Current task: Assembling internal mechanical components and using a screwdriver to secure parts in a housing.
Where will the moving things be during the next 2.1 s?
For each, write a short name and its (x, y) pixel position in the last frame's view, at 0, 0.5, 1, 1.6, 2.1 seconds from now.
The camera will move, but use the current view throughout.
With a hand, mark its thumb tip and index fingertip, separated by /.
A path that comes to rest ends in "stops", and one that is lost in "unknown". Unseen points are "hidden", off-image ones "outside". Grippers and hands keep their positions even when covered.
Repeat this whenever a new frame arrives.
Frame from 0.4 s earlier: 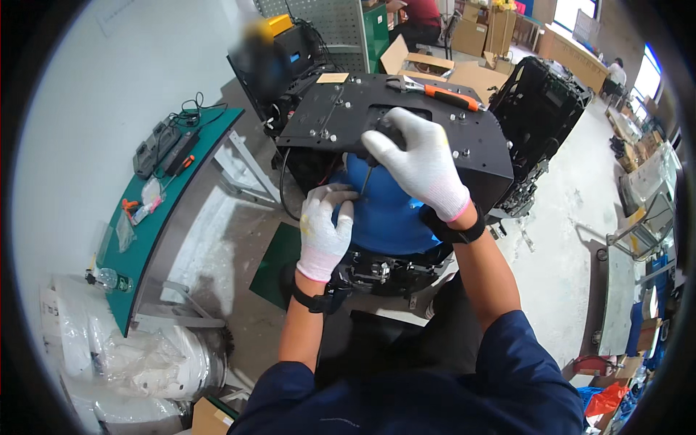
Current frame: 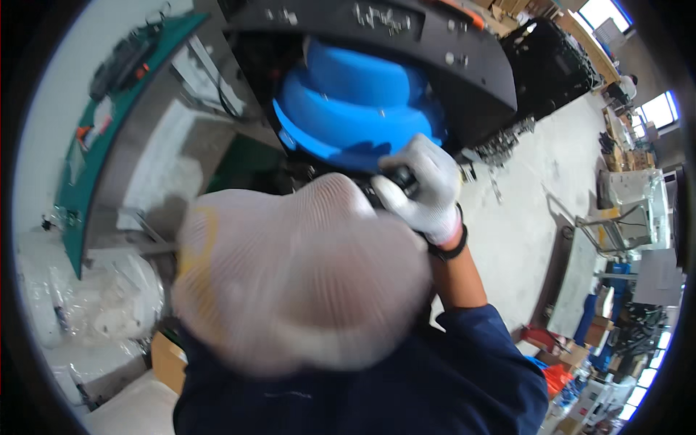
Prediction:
black-handled screwdriver: (391, 182) (369, 202) (358, 203) (380, 170) (372, 179)
left hand: (339, 246)/(324, 236) (367, 320)/(365, 307) (308, 333)/(313, 327) (266, 180)/(250, 214) (318, 16)/(323, 2)
right hand: (359, 180)/(375, 169) (356, 206)/(370, 200) (351, 207)/(365, 204) (369, 164)/(380, 172) (362, 177)/(367, 181)

